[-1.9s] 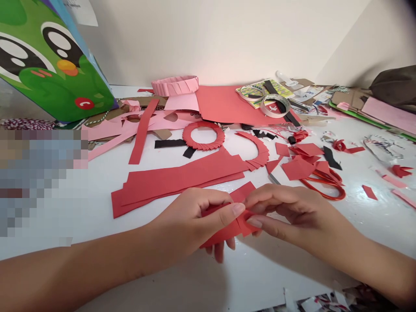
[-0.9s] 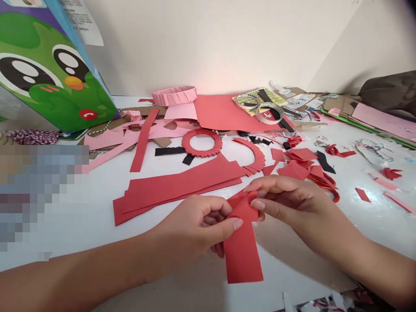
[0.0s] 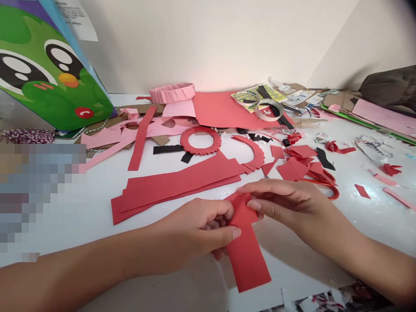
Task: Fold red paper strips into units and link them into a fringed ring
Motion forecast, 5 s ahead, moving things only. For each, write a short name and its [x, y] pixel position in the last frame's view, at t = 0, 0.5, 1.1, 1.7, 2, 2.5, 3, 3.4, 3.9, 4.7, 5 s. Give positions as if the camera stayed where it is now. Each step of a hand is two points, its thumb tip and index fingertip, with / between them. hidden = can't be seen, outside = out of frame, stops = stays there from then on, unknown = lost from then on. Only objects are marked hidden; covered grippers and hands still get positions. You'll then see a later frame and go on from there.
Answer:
red paper strip folded into a unit: [246, 238] [236, 198] [238, 197] [235, 201] [234, 201] [235, 202] [240, 215] [237, 216] [237, 219] [238, 223] [238, 224]
left hand: [246, 228]/[220, 237] [232, 193]/[225, 209] [244, 208]/[245, 220] [246, 206]/[236, 213] [246, 207]/[237, 211] [241, 201]/[229, 186] [236, 208]/[220, 221] [235, 204]/[218, 214] [238, 205]/[229, 211] [236, 204]/[231, 221] [237, 203]/[234, 220]
right hand: [243, 200]/[235, 192] [260, 219]/[242, 220] [242, 200]/[245, 212] [241, 199]/[249, 210] [239, 199]/[248, 214] [238, 204]/[250, 220] [241, 206]/[257, 221] [238, 201]/[246, 215] [240, 203]/[246, 216] [241, 208]/[252, 224] [241, 209]/[246, 222]

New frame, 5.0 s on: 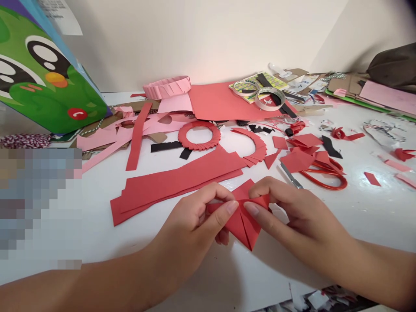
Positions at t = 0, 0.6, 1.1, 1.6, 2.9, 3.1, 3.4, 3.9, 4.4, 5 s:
red paper strip folded into a unit: [240, 220] [240, 221] [233, 201] [235, 195] [231, 202] [232, 203] [234, 202] [233, 195] stops
left hand: [239, 199]/[236, 216] [240, 199]/[236, 216] [223, 185]/[221, 201] [228, 197]/[222, 214] [232, 191]/[232, 201] [233, 192]/[231, 205] [232, 195]/[235, 203] [230, 185]/[237, 209] [239, 197]/[248, 207] [239, 200]/[245, 208]
right hand: [243, 204]/[249, 217] [241, 206]/[257, 223] [233, 211]/[253, 237] [242, 189]/[239, 194] [241, 192]/[242, 206] [242, 191]/[247, 208] [245, 191]/[253, 207] [247, 193]/[256, 206] [241, 199]/[237, 202] [241, 197]/[246, 210]

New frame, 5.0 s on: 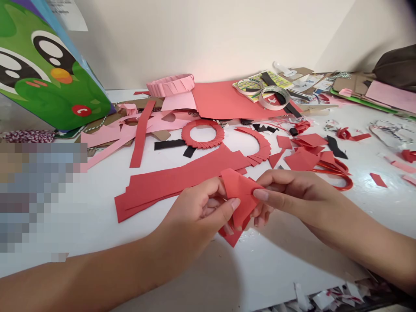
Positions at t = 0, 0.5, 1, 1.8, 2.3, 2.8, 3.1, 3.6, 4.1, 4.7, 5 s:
red paper strip folded into a unit: [242, 194] [242, 191] [242, 191] [239, 188] [241, 192] [242, 192] [242, 194] [243, 197] [247, 181] [242, 207] [246, 207]
left hand: [245, 198]/[251, 206] [242, 196]/[240, 206] [245, 199]/[243, 210] [240, 190]/[242, 205] [243, 196]/[252, 196] [244, 197]/[247, 201] [241, 198]/[245, 204] [245, 201]/[248, 212] [244, 195]/[230, 200] [240, 197]/[243, 197] [250, 203]/[247, 203]
right hand: [248, 194]/[253, 208] [252, 187]/[251, 200] [248, 188]/[252, 203] [247, 193]/[252, 202] [252, 183]/[248, 188] [253, 181]/[241, 193] [256, 176]/[246, 189] [254, 182]/[253, 196] [248, 191]/[250, 198] [247, 197]/[242, 200] [243, 195]/[244, 198]

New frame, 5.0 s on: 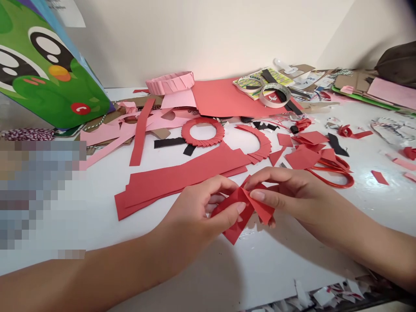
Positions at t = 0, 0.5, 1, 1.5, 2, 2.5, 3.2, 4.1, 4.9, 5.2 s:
red paper strip folded into a unit: [246, 205] [244, 206] [245, 209] [244, 214] [244, 212] [244, 212] [242, 213] [242, 213] [241, 213] [238, 212]
left hand: [250, 200]/[247, 201] [242, 185]/[235, 224] [245, 192]/[239, 224] [243, 194]/[247, 206] [245, 199]/[252, 198] [244, 198]/[247, 200] [241, 204]/[247, 197] [247, 211]/[244, 201] [245, 212]/[241, 196] [244, 214]/[242, 192]
right hand: [243, 192]/[244, 196] [242, 194]/[246, 195] [239, 200]/[244, 196] [237, 209]/[248, 203] [240, 208]/[246, 207] [238, 215]/[248, 210] [238, 215]/[248, 211] [238, 215]/[248, 211] [236, 212]/[244, 214] [242, 211]/[241, 214]

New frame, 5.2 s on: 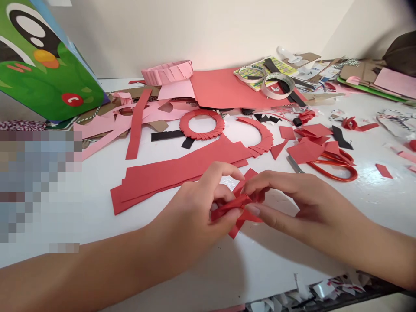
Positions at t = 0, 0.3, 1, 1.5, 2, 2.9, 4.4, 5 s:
red paper strip folded into a unit: [238, 206] [239, 209] [248, 217] [245, 204] [245, 202] [243, 208] [245, 204] [244, 205]
left hand: [244, 208]/[241, 185] [239, 211]/[247, 185] [239, 216]/[255, 179] [245, 199]/[236, 168] [240, 183]/[240, 192] [240, 187]/[241, 197] [243, 190]/[241, 198] [243, 192]/[243, 208]
right hand: [242, 205]/[241, 208] [248, 201]/[244, 210] [252, 203]/[251, 215] [244, 189]/[247, 207] [243, 185]/[246, 193] [240, 192]/[244, 202] [241, 185]/[244, 195] [239, 189]/[245, 197]

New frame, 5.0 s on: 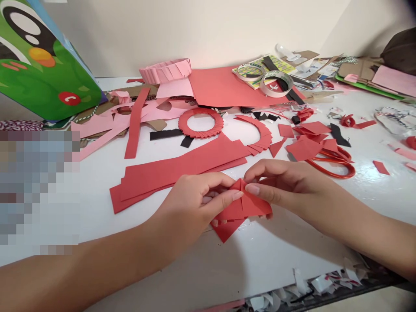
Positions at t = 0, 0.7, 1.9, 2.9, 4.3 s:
left hand: [242, 190]/[242, 205] [238, 190]/[239, 206] [242, 197]/[243, 197] [242, 197]/[242, 197] [244, 201]/[235, 219]
right hand: [238, 186]/[244, 194] [239, 191]/[245, 196] [244, 202]/[250, 193] [243, 201]/[246, 185] [242, 203]/[243, 192]

